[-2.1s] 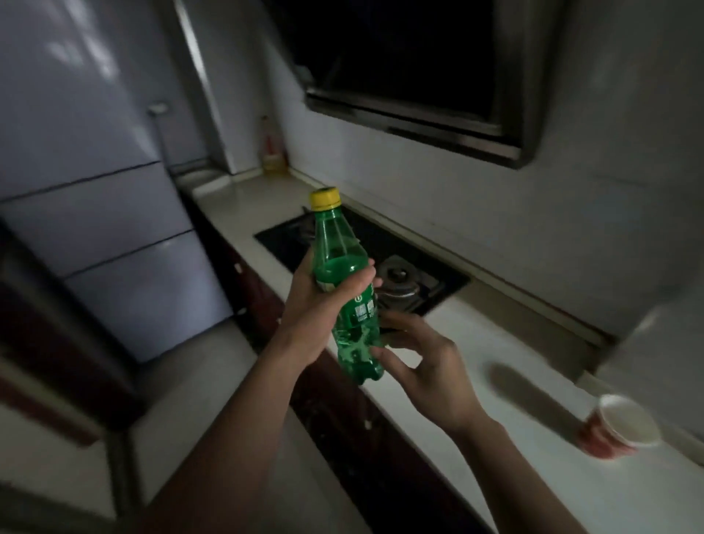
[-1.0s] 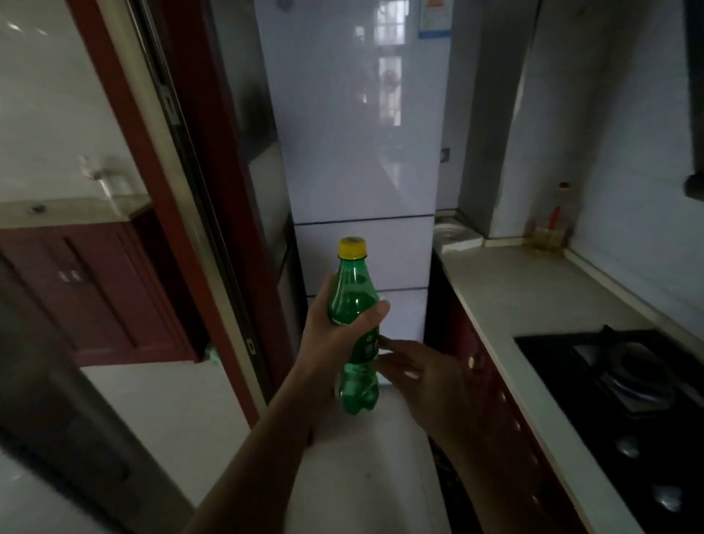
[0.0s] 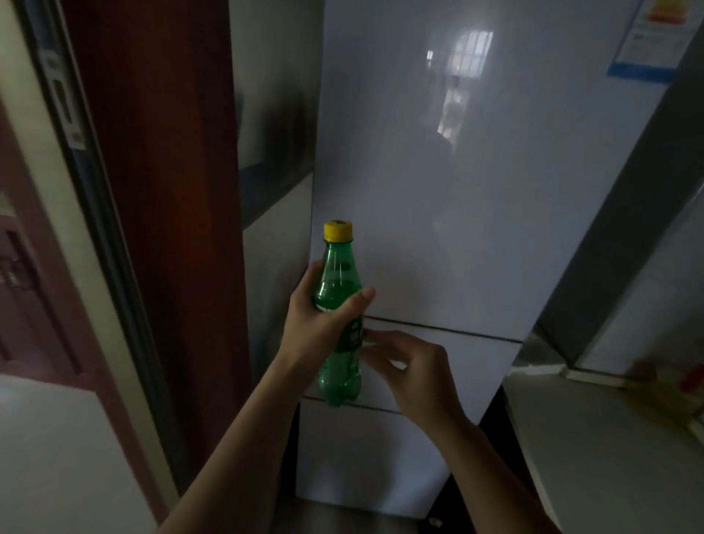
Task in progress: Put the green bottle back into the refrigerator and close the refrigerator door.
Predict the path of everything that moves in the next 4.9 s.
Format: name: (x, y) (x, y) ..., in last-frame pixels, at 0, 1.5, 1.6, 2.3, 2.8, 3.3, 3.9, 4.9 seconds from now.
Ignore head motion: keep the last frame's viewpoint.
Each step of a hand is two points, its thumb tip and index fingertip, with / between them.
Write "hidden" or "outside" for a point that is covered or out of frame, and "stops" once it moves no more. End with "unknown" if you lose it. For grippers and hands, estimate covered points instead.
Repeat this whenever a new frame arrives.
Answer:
green soda bottle with yellow cap: (340, 314) (297, 218) (297, 219) (285, 239) (290, 313) (323, 448) outside outside
white upper refrigerator door: (462, 165) (416, 158) (418, 161) (435, 188) (450, 210) (517, 197) (637, 234) (672, 237)
left hand: (375, 293)/(353, 276) (320, 200)/(301, 192) (321, 202)/(302, 193) (315, 224)/(296, 207) (329, 283)/(303, 273) (404, 402)/(353, 363) outside outside
right hand: (364, 353)/(363, 333) (311, 209)/(304, 194) unknown

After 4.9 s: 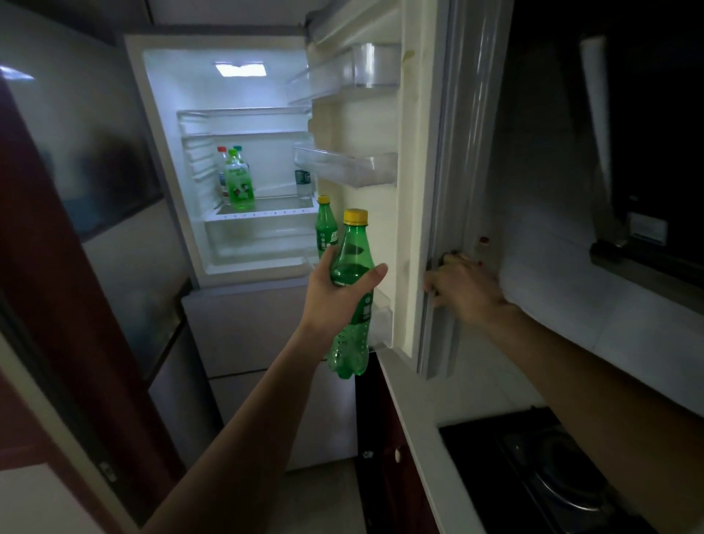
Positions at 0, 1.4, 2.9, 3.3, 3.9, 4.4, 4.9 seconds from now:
green soda bottle with yellow cap: (352, 294) (181, 255) (266, 175) (271, 172) stops
white upper refrigerator door: (401, 182) (417, 212) stops
left hand: (383, 269)/(365, 256) (189, 227)/(182, 227) (266, 158)/(266, 159) (272, 159)/(270, 159) (275, 156)/(271, 158) (278, 155)/(269, 155) (273, 173)/(257, 167)
right hand: (440, 292)/(437, 291) (231, 246)/(239, 258) (266, 189)/(270, 179) (271, 186)/(275, 176) (276, 184)/(280, 177) (276, 188)/(279, 181) (282, 194)/(285, 199)

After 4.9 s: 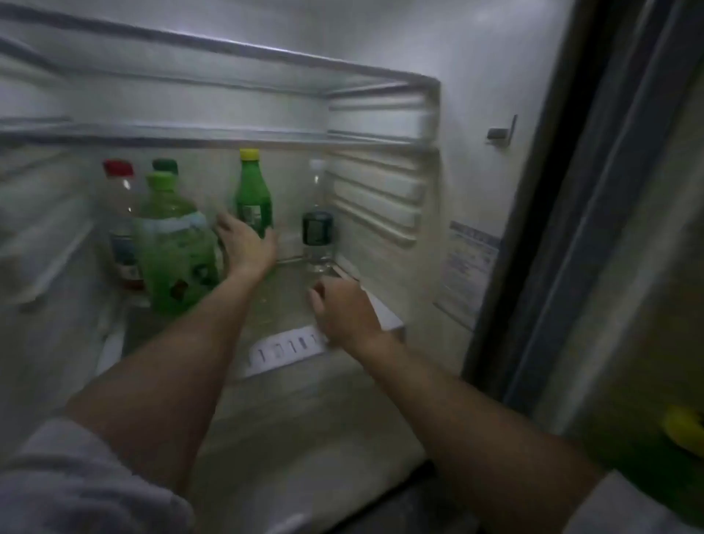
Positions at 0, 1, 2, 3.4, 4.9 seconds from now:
white upper refrigerator door: (638, 319) (638, 319) (634, 281) (466, 293) (316, 306)
left hand: (268, 229)/(221, 214) outside unknown
right hand: (313, 290)/(319, 301) outside unknown

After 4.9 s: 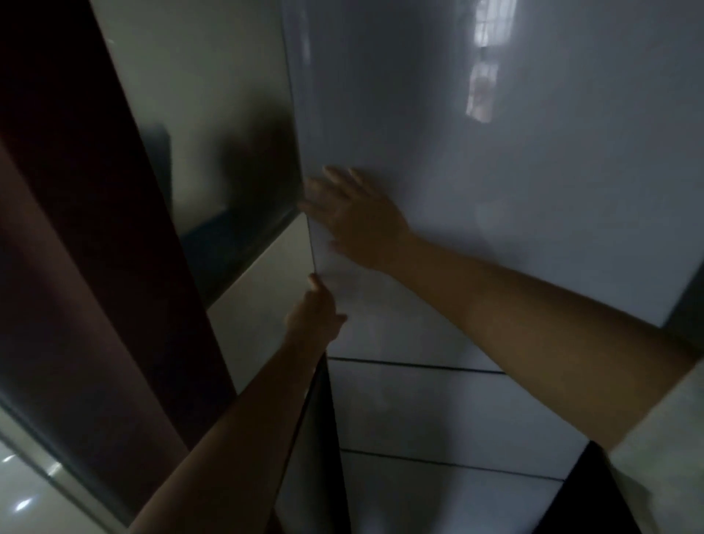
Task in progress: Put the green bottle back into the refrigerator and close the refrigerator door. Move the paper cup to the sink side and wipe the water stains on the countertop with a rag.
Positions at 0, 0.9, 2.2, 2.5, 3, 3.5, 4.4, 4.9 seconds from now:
white upper refrigerator door: (484, 176) (675, 381) hidden hidden hidden hidden hidden hidden
left hand: (348, 313)/(312, 278) outside unknown
right hand: (332, 228)/(309, 199) outside unknown

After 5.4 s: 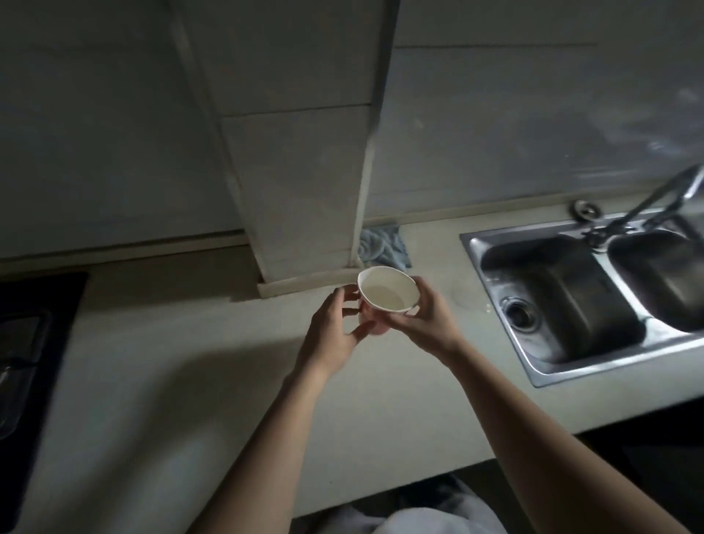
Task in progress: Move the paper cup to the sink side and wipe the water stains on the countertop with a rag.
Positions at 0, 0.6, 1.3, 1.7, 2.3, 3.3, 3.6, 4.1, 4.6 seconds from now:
red paper cup: (385, 297) (515, 291) (511, 221) (480, 213) (461, 212) (459, 218) stops
left hand: (373, 325)/(360, 294) (514, 325)/(504, 287) (493, 252)/(487, 213) (468, 241)/(464, 213) (454, 235)/(447, 210) (438, 240)/(429, 225) (417, 257)/(409, 251) (391, 271)/(380, 253) (401, 281)/(389, 273)
right hand: (373, 314)/(392, 285) (518, 314)/(532, 274) (516, 236)/(527, 205) (484, 224)/(492, 195) (465, 220)/(470, 196) (465, 240)/(479, 230) (444, 267)/(449, 274) (401, 250)/(404, 252) (400, 247)/(402, 251)

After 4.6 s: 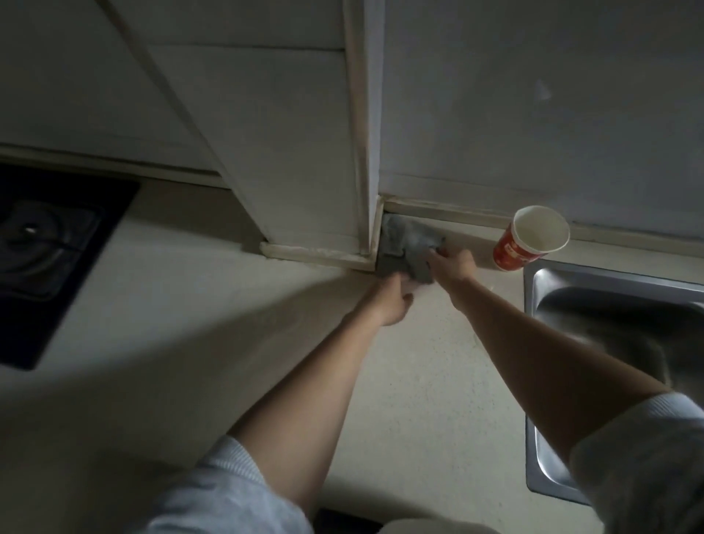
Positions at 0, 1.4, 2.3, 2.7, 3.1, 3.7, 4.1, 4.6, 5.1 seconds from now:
blue-grey rag: (408, 248) (278, 455) (163, 349) (173, 315) (182, 309) (244, 294) (281, 310) (232, 338) (259, 290)
left hand: (410, 293)/(405, 278) (237, 454)/(239, 427) (130, 331)/(135, 316) (142, 332)/(159, 310) (147, 313)/(163, 295) (218, 294)/(231, 284) (259, 316)/(270, 298) (204, 353)/(216, 331) (240, 304)/(247, 284)
right hand: (424, 253)/(428, 258) (280, 457)/(305, 456) (175, 337)/(191, 323) (138, 356)/(148, 334) (142, 344)/(151, 305) (213, 323)/(217, 287) (252, 347)/(258, 308) (190, 385)/(198, 342) (230, 331)/(235, 293)

